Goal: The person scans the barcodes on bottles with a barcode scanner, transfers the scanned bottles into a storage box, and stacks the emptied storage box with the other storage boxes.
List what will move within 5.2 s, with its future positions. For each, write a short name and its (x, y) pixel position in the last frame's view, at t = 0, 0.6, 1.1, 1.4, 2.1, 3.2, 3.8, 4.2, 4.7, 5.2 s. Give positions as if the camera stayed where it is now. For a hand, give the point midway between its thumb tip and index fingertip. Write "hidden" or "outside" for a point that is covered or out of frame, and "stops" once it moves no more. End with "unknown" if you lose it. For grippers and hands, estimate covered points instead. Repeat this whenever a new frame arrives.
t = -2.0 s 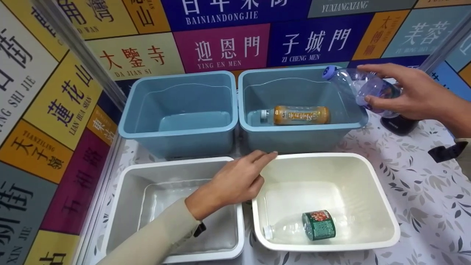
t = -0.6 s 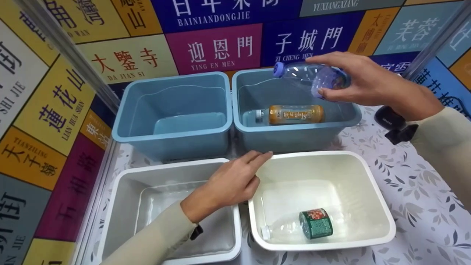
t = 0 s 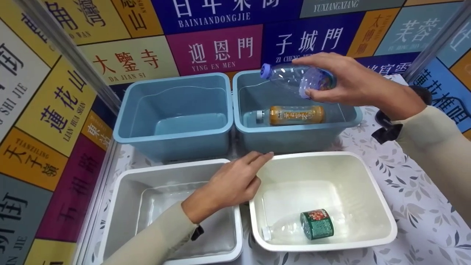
clear bottle with purple cap and label: (297, 79) (284, 81) (270, 83) (264, 86) (246, 83) (220, 77) (208, 79) (201, 81) (191, 84) (184, 86)
right hand: (304, 77) (290, 78) (276, 80) (269, 82) (252, 80) (230, 74) (217, 76) (210, 77) (199, 82) (193, 83)

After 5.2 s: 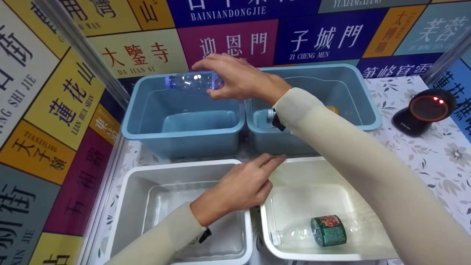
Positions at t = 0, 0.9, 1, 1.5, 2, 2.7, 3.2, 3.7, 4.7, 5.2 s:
clear bottle with purple cap and label: (197, 82) (187, 84) (187, 84) (207, 121) stops
right hand: (205, 79) (196, 82) (196, 82) (200, 82) (203, 80) (227, 74) (252, 70) (281, 75) (311, 114) (326, 127)

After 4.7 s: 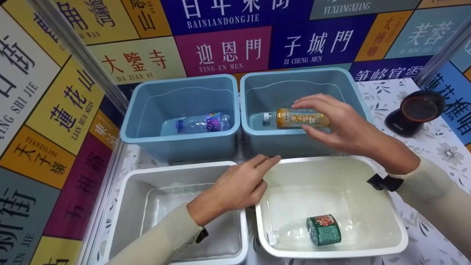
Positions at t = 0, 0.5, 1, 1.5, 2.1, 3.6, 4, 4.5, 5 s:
right hand: (303, 115) (318, 128) (328, 135) (334, 142) (334, 160) (326, 214) (325, 220) (323, 224) (323, 228)

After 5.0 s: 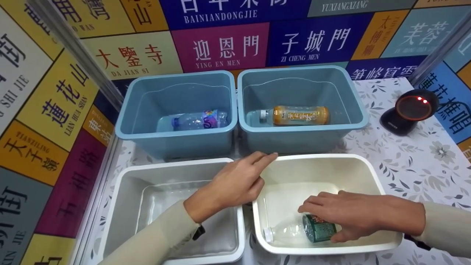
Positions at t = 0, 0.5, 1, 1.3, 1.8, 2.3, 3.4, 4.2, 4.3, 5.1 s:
clear bottle with green label and white cap: (307, 229) (307, 229) (307, 228) (307, 225) (308, 213) (310, 205) (315, 191) (319, 180) (321, 176) (337, 155)
right hand: (318, 225) (317, 225) (317, 225) (318, 223) (317, 210) (320, 204) (326, 190) (329, 181) (330, 177) (347, 157)

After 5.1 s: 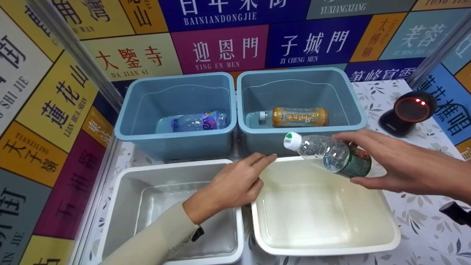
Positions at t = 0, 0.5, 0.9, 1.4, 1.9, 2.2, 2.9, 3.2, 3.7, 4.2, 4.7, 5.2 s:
clear bottle with green label and white cap: (336, 156) (345, 146) (350, 139) (360, 131) (367, 126) (373, 123) (386, 115) (390, 113) (395, 114) (399, 115) (405, 112) (406, 110)
right hand: (346, 159) (354, 147) (360, 141) (369, 132) (376, 127) (380, 124) (394, 115) (399, 113) (404, 115) (409, 115) (417, 113) (418, 111)

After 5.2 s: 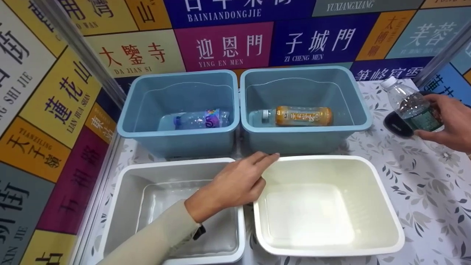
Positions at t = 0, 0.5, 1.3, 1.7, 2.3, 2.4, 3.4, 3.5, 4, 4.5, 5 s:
clear bottle with green label and white cap: (413, 110) (414, 108) (414, 103) (401, 103) (389, 102) (388, 103) (369, 96) (366, 96) (340, 89) (327, 89) (304, 90)
right hand: (425, 112) (426, 110) (427, 104) (415, 104) (403, 103) (400, 103) (384, 98) (381, 97) (357, 91) (343, 91) (321, 91)

